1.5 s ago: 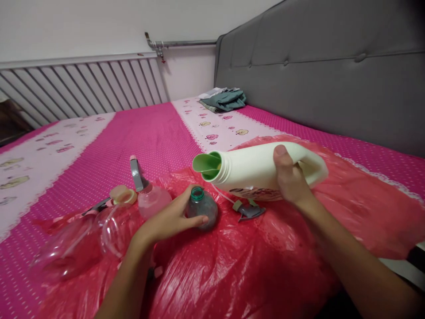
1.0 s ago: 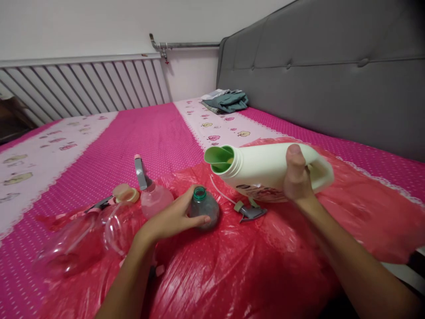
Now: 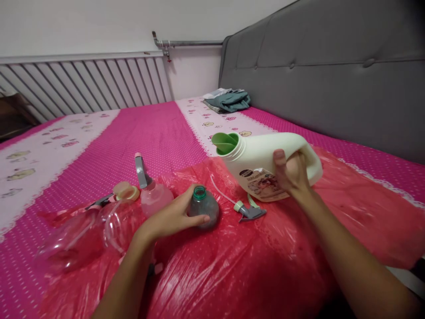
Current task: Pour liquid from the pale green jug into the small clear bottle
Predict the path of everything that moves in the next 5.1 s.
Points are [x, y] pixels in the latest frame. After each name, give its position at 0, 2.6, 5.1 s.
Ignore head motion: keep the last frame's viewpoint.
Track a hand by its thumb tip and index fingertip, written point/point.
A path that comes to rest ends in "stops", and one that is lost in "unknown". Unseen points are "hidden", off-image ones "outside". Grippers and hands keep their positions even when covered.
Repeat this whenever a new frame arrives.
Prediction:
pale green detergent jug: [269, 164] [296, 152] [292, 157]
right hand: [270, 147]/[272, 153] [261, 168]/[277, 134] [282, 154]/[292, 150]

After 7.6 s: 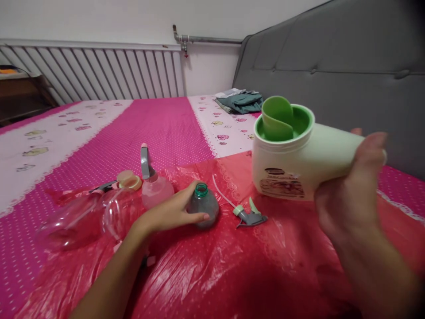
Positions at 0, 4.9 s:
left hand: [210, 216]/[206, 195] [194, 225]/[205, 201]

